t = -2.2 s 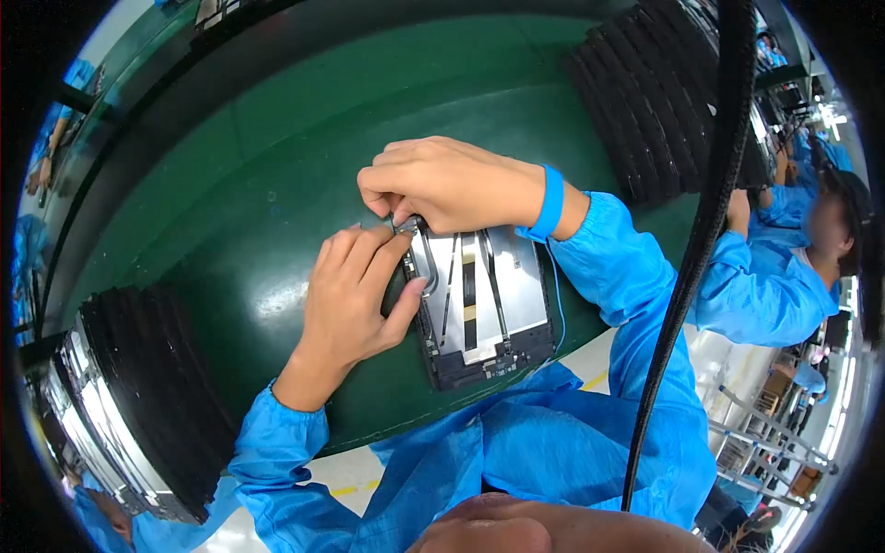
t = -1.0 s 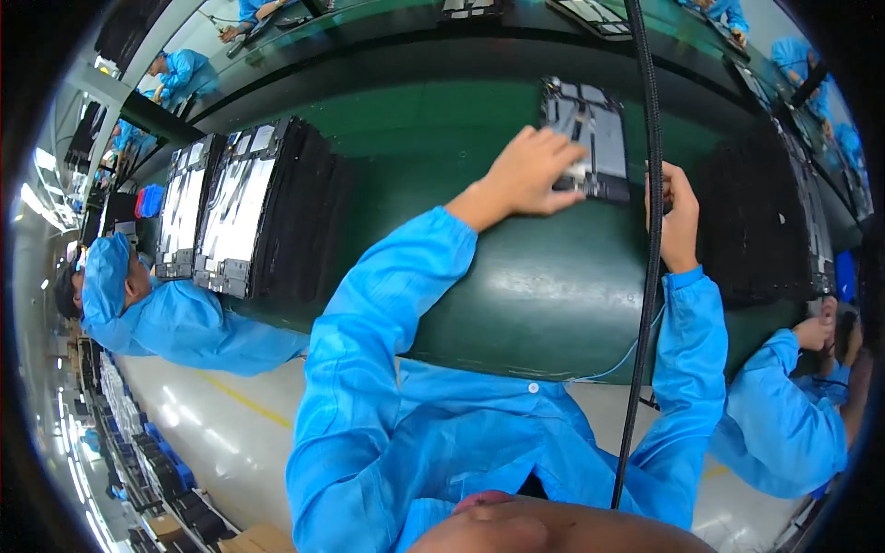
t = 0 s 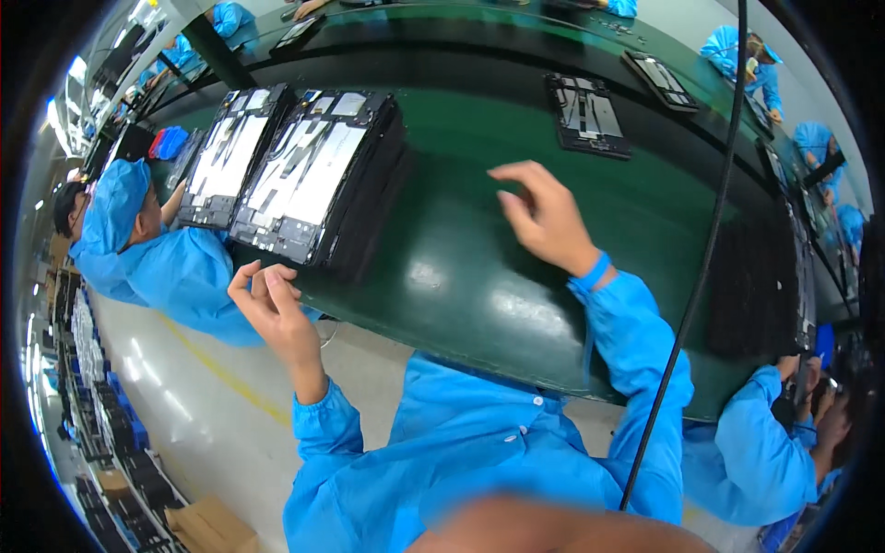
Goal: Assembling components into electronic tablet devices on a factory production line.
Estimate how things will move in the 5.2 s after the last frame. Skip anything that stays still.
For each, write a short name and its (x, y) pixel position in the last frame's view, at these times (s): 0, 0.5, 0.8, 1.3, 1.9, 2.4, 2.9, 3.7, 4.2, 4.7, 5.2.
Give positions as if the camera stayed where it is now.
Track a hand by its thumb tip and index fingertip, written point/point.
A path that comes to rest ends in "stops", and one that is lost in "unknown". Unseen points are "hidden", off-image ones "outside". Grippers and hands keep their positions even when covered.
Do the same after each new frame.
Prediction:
open tablet chassis with silver panel: (307, 173) (299, 176) (314, 163) (321, 164) (574, 296) (579, 304) (580, 298) (581, 293) (574, 316) stops
left hand: (270, 269)/(260, 261) (269, 259)/(265, 285) (270, 261)/(275, 289) (291, 286)/(293, 311) (502, 395)/(486, 399) (528, 213)/(523, 217) (529, 263)/(539, 257) (513, 280)/(533, 273) (501, 303)/(530, 297) (501, 307)/(527, 298) (511, 306)/(527, 293)
right hand: (506, 198)/(497, 175) (357, 131)/(372, 101) (366, 119)/(383, 74) (397, 117)/(408, 69) (613, 250)/(611, 211) (612, 263)/(611, 239) (610, 251)/(608, 237) (574, 223)/(576, 222) (585, 255)/(589, 256) (605, 266)/(602, 257) (597, 289)/(590, 270)

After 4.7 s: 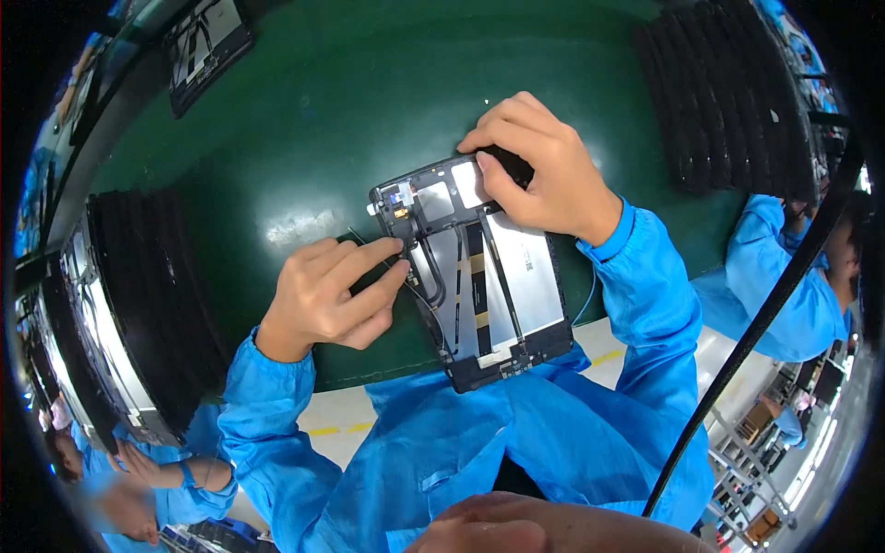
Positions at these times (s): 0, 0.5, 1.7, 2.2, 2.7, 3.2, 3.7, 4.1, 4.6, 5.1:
left hand: (375, 292)/(397, 268) (385, 285)/(393, 262) (396, 276)/(393, 253) (389, 262)/(393, 251) (395, 269)/(400, 245) (393, 275)/(398, 256) (408, 283)/(407, 253) (406, 287)/(406, 247) (436, 299)/(442, 246) (454, 307)/(439, 271)
right hand: (487, 156)/(475, 145) (489, 201)/(464, 185) (496, 221)/(501, 218) (500, 237)/(502, 235) (494, 236)/(498, 230) (506, 246)/(510, 240) (503, 255)/(507, 247) (508, 232)/(517, 225) (511, 214)/(518, 204) (524, 210)/(531, 205)

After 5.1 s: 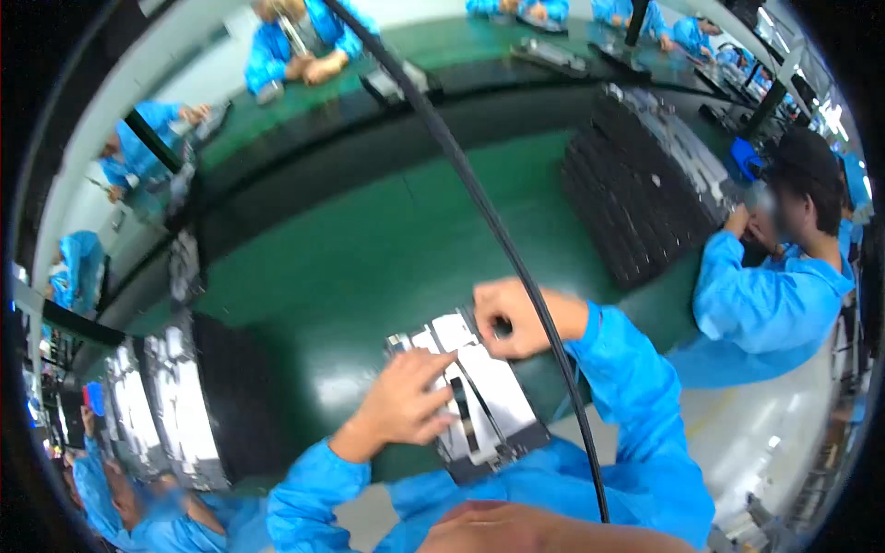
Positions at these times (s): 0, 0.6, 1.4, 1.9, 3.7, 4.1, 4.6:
left hand: (452, 422)/(438, 396) (457, 391)/(447, 366) (470, 374)/(477, 347) (471, 377)/(477, 346) (465, 374)/(472, 345) (467, 372)/(472, 342) (461, 375)/(476, 346)
right hand: (491, 343)/(496, 339) (498, 342)/(505, 330) (499, 341)/(506, 331) (481, 330)/(486, 321) (474, 335)/(471, 328) (471, 335)/(470, 329) (466, 338)/(462, 329)

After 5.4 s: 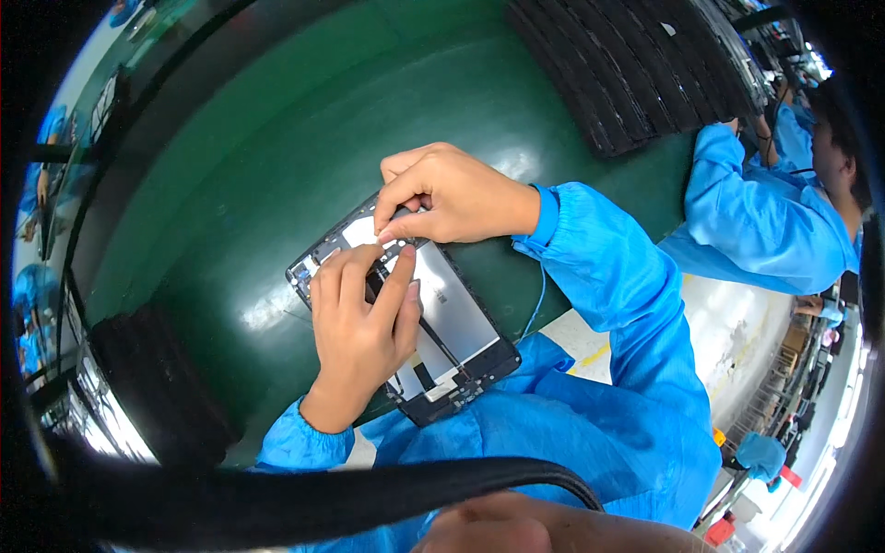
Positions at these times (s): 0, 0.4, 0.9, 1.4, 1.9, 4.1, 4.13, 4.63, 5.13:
left hand: (405, 294)/(409, 257) (405, 300)/(407, 261) (399, 288)/(400, 258) (397, 290)/(401, 261) (402, 294)/(404, 266) (314, 303)/(313, 282) (293, 301)/(288, 285) (319, 294)/(290, 258) (306, 300)/(275, 256)
right hand: (391, 243)/(385, 234) (385, 248)/(379, 241) (385, 245)/(376, 237) (386, 247)/(375, 241) (385, 247)/(375, 238) (377, 221)/(348, 191) (376, 220)/(344, 194) (375, 218)/(343, 203) (379, 221)/(347, 203)

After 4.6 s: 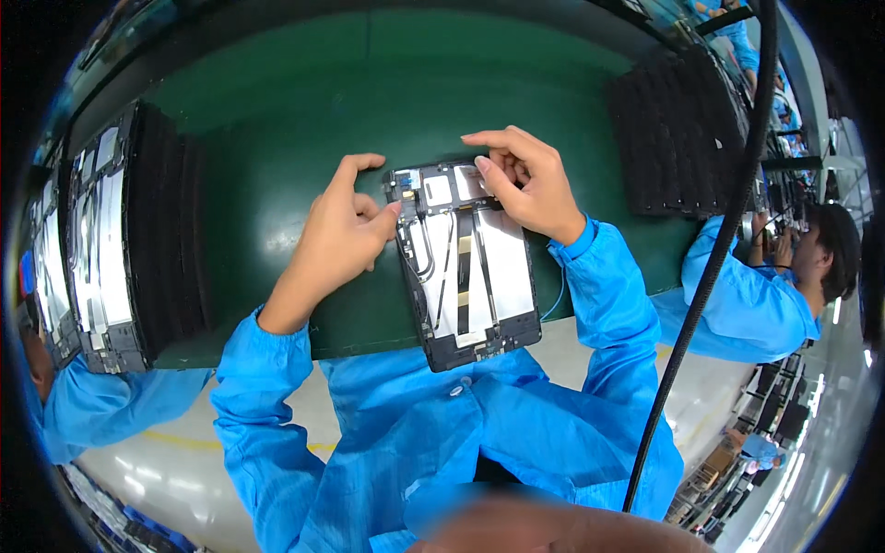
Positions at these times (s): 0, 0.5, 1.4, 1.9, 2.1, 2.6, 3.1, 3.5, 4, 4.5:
left hand: (395, 205)/(379, 163) (379, 204)/(366, 155) (385, 229)/(347, 170) (390, 238)/(382, 190) (372, 297)/(393, 290) (384, 331)/(411, 313) (384, 340)/(411, 316) (391, 330)/(411, 316) (386, 302)/(405, 294) (384, 299)/(407, 285)
right hand: (483, 167)/(466, 141) (483, 171)/(468, 143) (480, 178)/(464, 153) (421, 276)/(414, 284) (418, 265)/(416, 277) (412, 246)/(407, 263) (413, 250)/(407, 264) (411, 251)/(404, 262) (412, 250)/(397, 250) (415, 245)/(401, 245)

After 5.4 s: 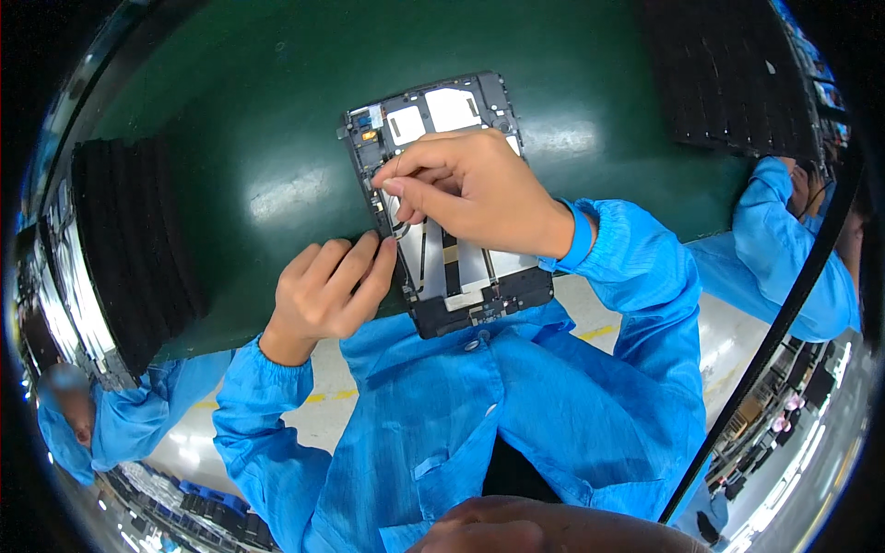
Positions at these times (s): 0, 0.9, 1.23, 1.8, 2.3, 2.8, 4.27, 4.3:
open tablet chassis with silver panel: (448, 205) (448, 206) (446, 207) (447, 203) (446, 205) (447, 202) (446, 167) (444, 156)
left hand: (369, 257)/(388, 242) (371, 253)/(383, 242) (366, 244)/(381, 231) (356, 213)/(373, 197) (357, 208)/(370, 192) (354, 194)/(365, 182) (454, 289)/(458, 238) (452, 277)/(454, 227)
right hand: (393, 187)/(379, 184) (387, 186)/(372, 183) (376, 182)/(364, 174) (374, 172)/(360, 160) (375, 164)/(365, 152) (379, 151)/(368, 138) (500, 5)/outside outside

